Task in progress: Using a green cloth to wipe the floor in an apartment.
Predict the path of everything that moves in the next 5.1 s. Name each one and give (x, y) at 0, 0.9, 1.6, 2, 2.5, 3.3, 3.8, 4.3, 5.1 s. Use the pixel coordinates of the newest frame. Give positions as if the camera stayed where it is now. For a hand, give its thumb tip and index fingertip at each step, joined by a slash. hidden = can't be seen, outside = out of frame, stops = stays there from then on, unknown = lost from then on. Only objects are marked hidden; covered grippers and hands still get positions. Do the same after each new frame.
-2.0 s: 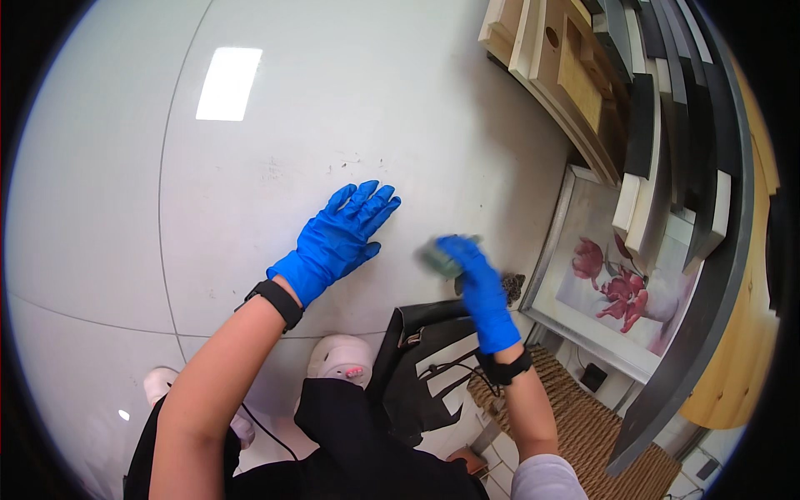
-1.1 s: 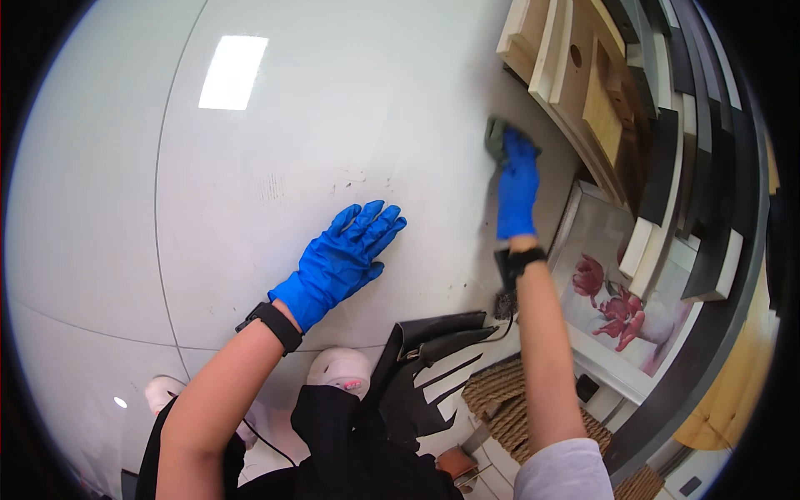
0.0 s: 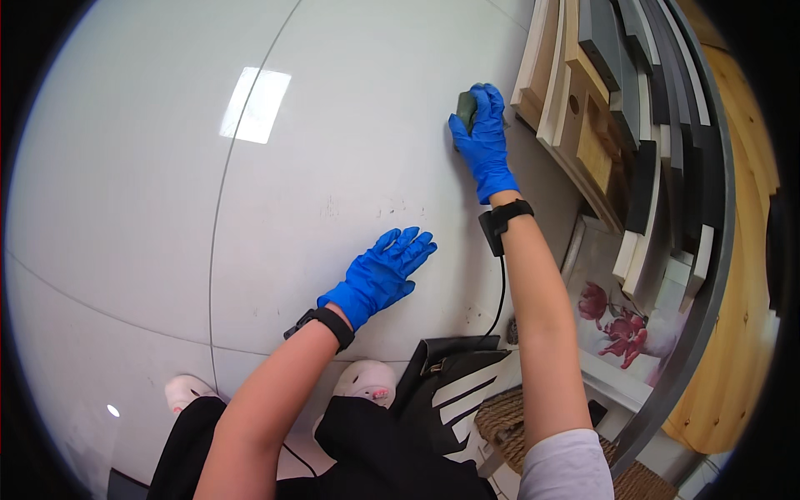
green cloth: (469, 109) (543, 245) (526, 234) (488, 215) (514, 308) (501, 315) (427, 434) (535, 271) (532, 300)
black bag: (448, 390) (448, 390) (448, 390) (448, 390) (448, 390) (448, 390) (395, 453) hidden hidden
right hand: (462, 118)/(466, 100) (540, 244)/(545, 232) (517, 243)/(526, 225) (483, 235)/(489, 214) (508, 307)/(520, 285) (498, 324)/(514, 297) (425, 439)/(438, 418) (531, 273)/(541, 254) (535, 297)/(542, 290)

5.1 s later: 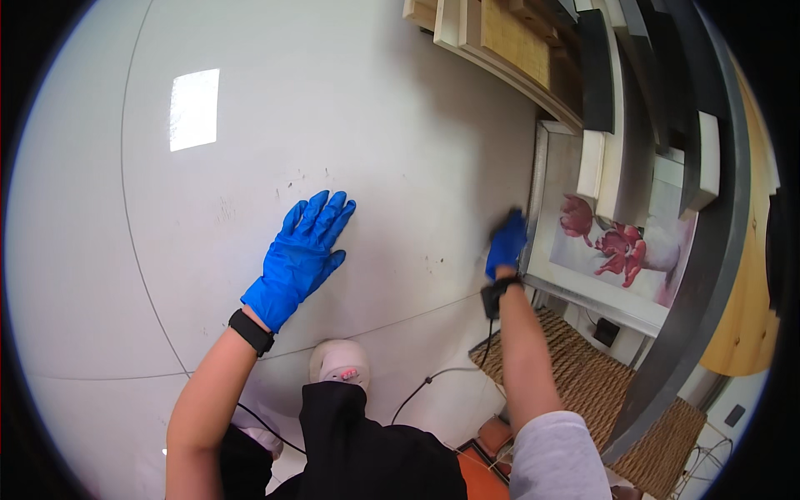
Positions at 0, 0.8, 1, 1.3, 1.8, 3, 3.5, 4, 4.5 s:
green cloth: (506, 226) (516, 146) (525, 170) (506, 254) (488, 272) (351, 268) (392, 307) (382, 252) (419, 270)
right hand: (508, 223)/(515, 213) (519, 145)/(522, 131) (526, 169)/(529, 153) (512, 250)/(519, 237) (501, 274)/(500, 258) (383, 270)/(382, 232) (469, 350)/(432, 263) (367, 256)/(381, 220) (450, 257)/(424, 239)

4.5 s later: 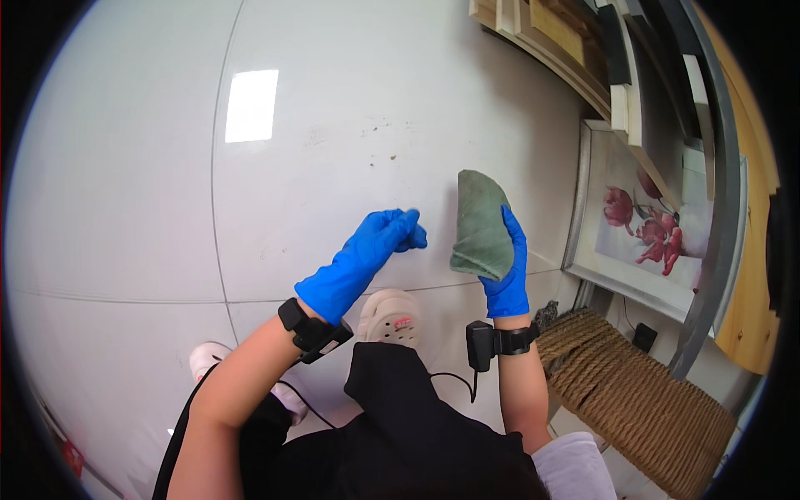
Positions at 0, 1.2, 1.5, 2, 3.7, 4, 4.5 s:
green cloth: (480, 226) (561, 226) (572, 154) hidden (389, 74) (410, 228) (572, 236)
left hand: (411, 215)/(422, 225) (439, 209)/(447, 164) (449, 215)/(448, 166) (453, 218)/(450, 165) (374, 166)/(362, 120) (382, 156)/(369, 113) (409, 210)/(415, 169)
right hand: (509, 214)/(485, 199) (554, 232)/(570, 223) (567, 161)/(579, 148) (534, 90)/(544, 81) (394, 89)/(381, 72) (423, 232)/(399, 213) (576, 230)/(579, 218)

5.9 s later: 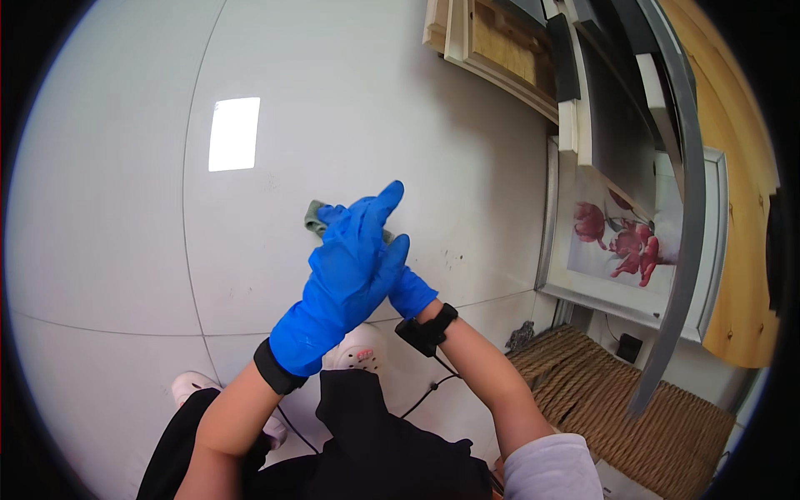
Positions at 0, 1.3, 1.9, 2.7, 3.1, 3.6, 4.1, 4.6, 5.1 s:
green cloth: (322, 219) (492, 209) (497, 255) (409, 224) (495, 256) (503, 245) (364, 274) (532, 278) (399, 298)
left hand: (389, 241)/(393, 195) (366, 245)/(367, 204) (307, 208)/(304, 169) (347, 204)/(346, 164) (298, 192)/(301, 156) (317, 201)/(321, 167) (315, 207)/(324, 166) (304, 219)/(312, 182) (355, 224)/(366, 183)
right hand: (359, 232)/(342, 209) (487, 213)/(498, 198) (505, 243)/(511, 237) (406, 236)/(403, 210) (498, 254)/(507, 233) (494, 248)/(510, 236) (371, 279)/(368, 251) (520, 278)/(531, 266) (397, 309)/(401, 285)

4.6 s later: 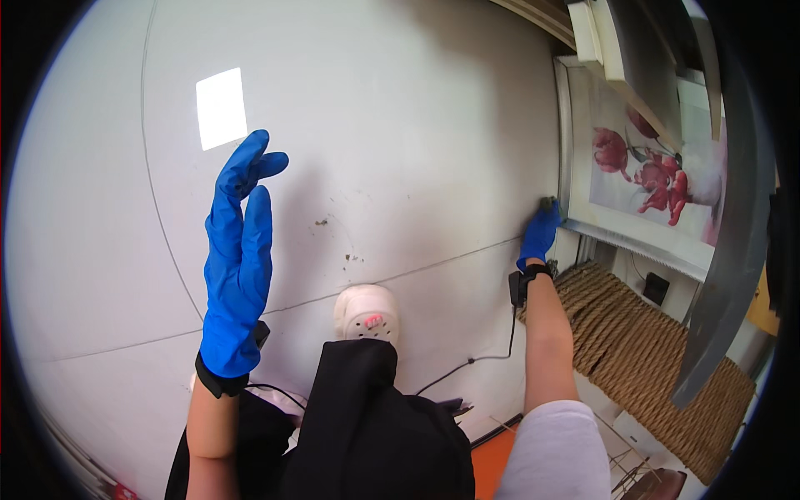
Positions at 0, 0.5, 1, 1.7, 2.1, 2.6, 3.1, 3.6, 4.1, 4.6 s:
green cloth: (545, 210) (409, 250) (529, 193) (358, 205) (177, 106) (239, 191) (394, 263) (330, 313) (205, 285) (354, 261)
left hand: (256, 190)/(260, 140) (317, 182)/(324, 126) (281, 191)/(290, 131) (214, 146)/(234, 111) (172, 296)/(189, 276) (156, 285)/(193, 252) (102, 274)/(144, 226) (79, 272)/(112, 218) (70, 281)/(97, 229) (77, 258)/(112, 201)
right hand: (533, 210)/(543, 197) (401, 261)/(402, 234) (533, 179)/(543, 169) (388, 190)/(370, 166) (184, 99)/(170, 87) (272, 187)/(239, 201) (437, 255)/(403, 263) (409, 254)/(359, 270) (248, 281)/(235, 297) (407, 266)/(388, 268)

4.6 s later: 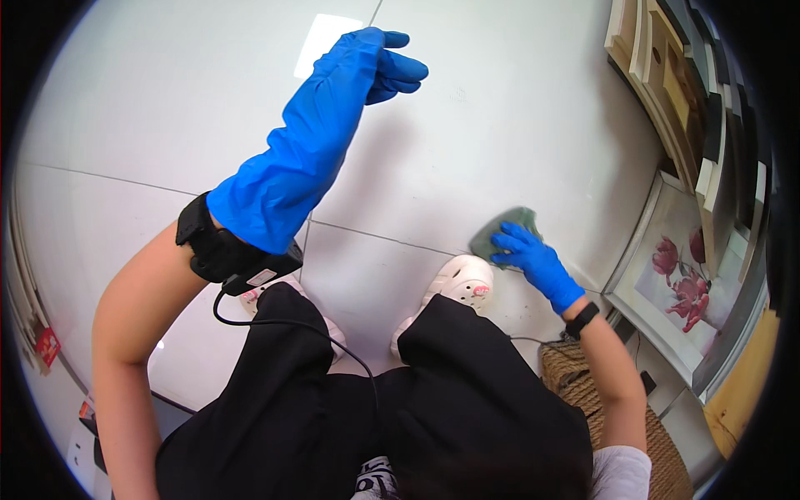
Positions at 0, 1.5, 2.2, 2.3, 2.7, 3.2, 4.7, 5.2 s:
green cloth: (505, 236) (532, 315) (549, 297) (530, 313) (519, 316) (519, 316) (519, 316) hidden
steel wool scrubber: (572, 333) (572, 333) (572, 333) (572, 333) (567, 319) (588, 285) (456, 83) (379, 179)
left hand: (369, 39)/(411, 42) (410, 41)/(438, 56) (394, 61)/(421, 72) (404, 66)/(428, 77) (398, 68)/(417, 72) (365, 82)/(392, 87) (320, 54)/(348, 57) (300, 38)/(333, 40)
right hand: (510, 267)/(494, 261) (538, 325)/(527, 323) (548, 304)/(544, 295) (525, 323)/(522, 309) (569, 334)/(580, 331) (589, 291)/(603, 277) (454, 117)/(441, 84) (383, 181)/(366, 160)

